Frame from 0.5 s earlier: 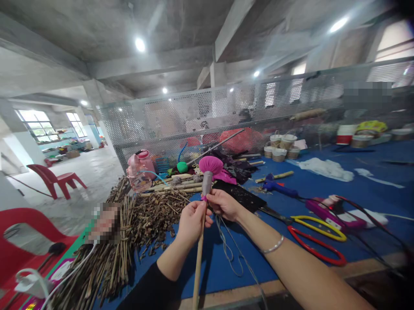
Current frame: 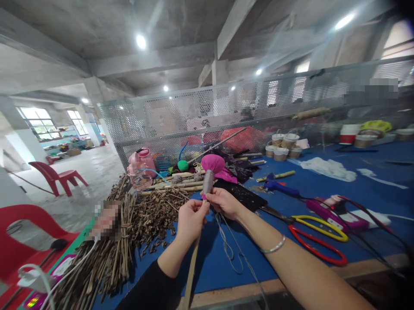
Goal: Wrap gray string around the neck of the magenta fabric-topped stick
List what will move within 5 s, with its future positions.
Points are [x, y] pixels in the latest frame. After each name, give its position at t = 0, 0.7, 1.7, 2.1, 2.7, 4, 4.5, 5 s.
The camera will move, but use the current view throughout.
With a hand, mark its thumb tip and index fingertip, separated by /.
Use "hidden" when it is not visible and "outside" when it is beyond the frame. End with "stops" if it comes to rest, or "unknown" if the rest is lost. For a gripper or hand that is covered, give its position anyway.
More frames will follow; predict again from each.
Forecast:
left hand: [209, 202]/[206, 208] [209, 200]/[207, 204] [205, 198]/[203, 199] [204, 198]/[198, 194] [195, 197]/[194, 193] [206, 199]/[207, 204] [205, 200]/[203, 198] [203, 195]/[202, 197]

